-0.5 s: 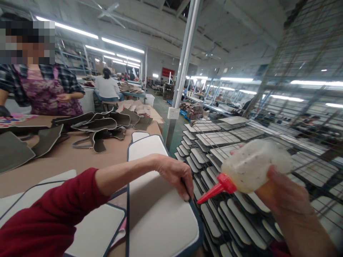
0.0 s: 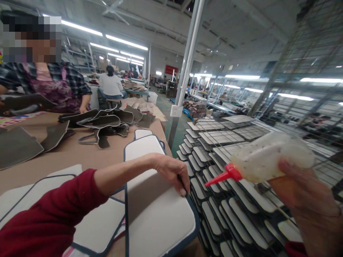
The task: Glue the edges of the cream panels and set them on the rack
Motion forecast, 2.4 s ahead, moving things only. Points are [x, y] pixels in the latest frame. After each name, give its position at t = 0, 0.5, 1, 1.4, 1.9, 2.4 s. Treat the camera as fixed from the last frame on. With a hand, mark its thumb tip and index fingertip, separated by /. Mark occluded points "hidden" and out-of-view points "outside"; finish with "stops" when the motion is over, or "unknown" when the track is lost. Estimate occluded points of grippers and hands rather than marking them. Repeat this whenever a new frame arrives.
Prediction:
glue bottle with red nozzle: [264, 160] [240, 167] [257, 167] [247, 167] [235, 166] [234, 170]
cream panel with navy border: [156, 198] [161, 201] [160, 202] [154, 205] [155, 205] [152, 207]
left hand: [185, 204]/[188, 204] [189, 207]/[196, 208] [188, 208]/[193, 207] [182, 204]/[186, 205] [184, 204]/[191, 209] [182, 205]/[189, 211]
right hand: [273, 155]/[268, 147] [251, 162]/[240, 156] [267, 163]/[255, 154] unknown

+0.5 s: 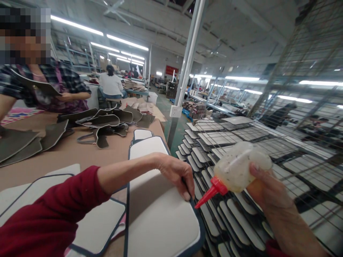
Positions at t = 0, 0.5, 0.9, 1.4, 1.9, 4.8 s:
glue bottle with red nozzle: [238, 168] [255, 169] [245, 168] [233, 167] [232, 171] hidden
cream panel with navy border: [160, 201] [158, 202] [153, 205] [153, 205] [150, 207] [143, 195]
left hand: [187, 207]/[194, 209] [186, 209]/[191, 207] [180, 204]/[184, 205] [182, 205]/[189, 210] [180, 206]/[187, 212] [178, 166]/[173, 175]
right hand: [250, 163]/[239, 157] [265, 164]/[253, 156] unknown

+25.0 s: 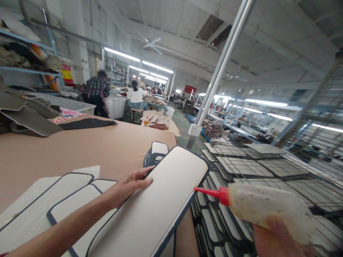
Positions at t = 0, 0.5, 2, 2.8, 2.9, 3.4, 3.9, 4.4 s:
glue bottle with red nozzle: [264, 207] [296, 157] [266, 203] [263, 212] [263, 214] [264, 219] [259, 223] [253, 226]
cream panel with navy border: [155, 203] [156, 211] [157, 212] [158, 209] [158, 210] [160, 211] [160, 212] [157, 206]
left hand: [156, 179]/[160, 168] [161, 183]/[163, 173] [159, 183]/[163, 175] [160, 181]/[164, 172] [160, 180]/[164, 171] [161, 178]/[163, 169] [163, 176]/[163, 167] [160, 171]/[157, 164]
right hand: [260, 208]/[277, 204] [294, 159]/[288, 149] [275, 201]/[281, 195] [261, 210]/[277, 209] [260, 215]/[275, 211] [260, 226]/[272, 218] [263, 226]/[269, 216] [259, 228]/[252, 208]

